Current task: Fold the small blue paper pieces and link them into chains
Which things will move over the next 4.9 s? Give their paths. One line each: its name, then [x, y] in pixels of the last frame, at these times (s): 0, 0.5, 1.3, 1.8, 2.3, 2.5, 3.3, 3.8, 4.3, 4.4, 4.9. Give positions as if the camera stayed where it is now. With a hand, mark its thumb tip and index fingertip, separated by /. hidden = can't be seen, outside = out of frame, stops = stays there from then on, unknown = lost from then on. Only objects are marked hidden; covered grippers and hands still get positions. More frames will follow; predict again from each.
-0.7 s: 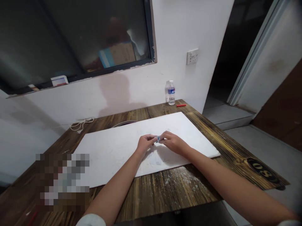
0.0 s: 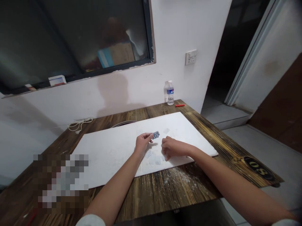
small pale blue paper piece: [165, 158] [164, 156] [159, 138] hidden hidden hidden hidden hidden hidden hidden hidden
small pale blue paper piece: [158, 161] [158, 161] [158, 161] [158, 161] [158, 161] [158, 161] [159, 143] [160, 136] [159, 137] hidden hidden
right hand: [166, 158]/[165, 156] [166, 155]/[162, 151] [163, 140]/[161, 141] [160, 141]/[158, 143] [158, 168]/[159, 157] [159, 163]/[161, 158] [157, 148]/[158, 142] [161, 133]/[159, 133] [163, 138]/[162, 140] [163, 137]/[161, 140] [162, 139]/[158, 140]

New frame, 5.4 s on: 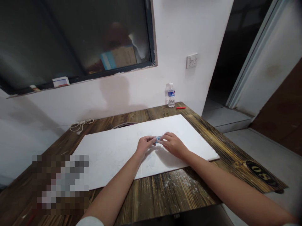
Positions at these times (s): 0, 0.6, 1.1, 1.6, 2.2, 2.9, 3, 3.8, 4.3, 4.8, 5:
small pale blue paper piece: [167, 133] [167, 133] [167, 136] [168, 137] [168, 141] [162, 141] [162, 140] hidden hidden hidden hidden
right hand: [162, 142]/[157, 142] [173, 135]/[173, 130] [169, 139]/[168, 140] [168, 141]/[167, 139] [169, 144]/[170, 140] [164, 141]/[161, 144] [164, 140]/[161, 144] [155, 165]/[150, 153] [154, 161]/[156, 160] [159, 181]/[160, 170] [158, 174]/[161, 169]

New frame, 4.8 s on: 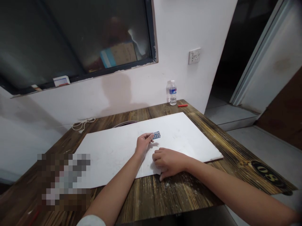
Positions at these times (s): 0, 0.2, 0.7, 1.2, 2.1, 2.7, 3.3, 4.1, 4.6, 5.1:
small pale blue paper piece: [155, 167] [156, 168] [158, 143] [161, 139] hidden hidden hidden hidden hidden hidden
small pale blue paper piece: [153, 158] [153, 158] [153, 158] [153, 158] [153, 158] [155, 156] [154, 156] [161, 137] [161, 138] hidden
right hand: [160, 180]/[161, 169] [159, 173]/[162, 168] [160, 142]/[160, 145] [162, 138]/[168, 143] [157, 161]/[157, 155] [157, 157]/[156, 155] [154, 157]/[153, 157] [164, 139]/[161, 140] [162, 140]/[159, 141] [163, 138]/[160, 135]

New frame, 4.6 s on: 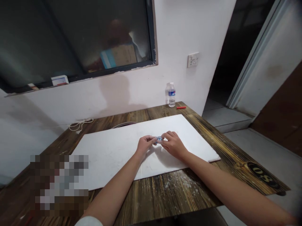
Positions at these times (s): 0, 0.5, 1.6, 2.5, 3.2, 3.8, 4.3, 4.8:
left hand: [158, 139]/[157, 139] [157, 139]/[157, 139] [156, 143]/[157, 144] [155, 147]/[158, 145] [157, 141]/[159, 138] [160, 140]/[156, 137] [159, 142]/[157, 141] [159, 143]/[160, 143]
right hand: [161, 141]/[158, 143] [162, 139]/[159, 136] [164, 137]/[163, 137] [164, 137]/[163, 136] [163, 135]/[165, 135] [161, 138]/[162, 140] [162, 141]/[157, 139] [164, 142]/[161, 144]

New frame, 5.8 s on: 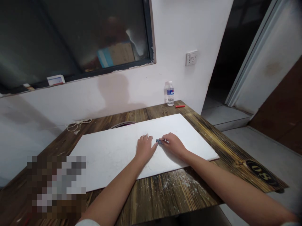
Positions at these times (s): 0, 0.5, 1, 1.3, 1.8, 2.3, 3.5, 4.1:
dark blue patterned paper chain: [159, 141] [163, 134] [162, 135] [162, 135] [161, 136] [158, 141] stops
left hand: [156, 143]/[153, 138] [163, 150]/[164, 152] [159, 145]/[161, 145] [157, 145]/[161, 143] [156, 144]/[160, 140] [156, 140]/[156, 138] [156, 142]/[157, 140] [156, 142]/[156, 141]
right hand: [162, 141]/[160, 143] [167, 134]/[164, 133] [166, 135]/[163, 134] [166, 135]/[163, 134] [165, 136]/[161, 135] [160, 142]/[157, 141] [162, 140]/[159, 141] [162, 141]/[161, 140]

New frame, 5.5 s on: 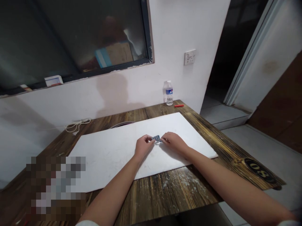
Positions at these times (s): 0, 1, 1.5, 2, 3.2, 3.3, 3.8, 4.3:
dark blue patterned paper chain: [157, 138] [159, 140] [159, 141] [159, 142] [159, 141] [159, 141] [159, 140] [159, 144]
left hand: [154, 140]/[153, 140] [157, 143]/[156, 142] [156, 142]/[157, 140] [156, 142]/[158, 140] [158, 144]/[161, 141] [158, 144]/[160, 141] [157, 141]/[158, 140] [158, 144]/[158, 144]

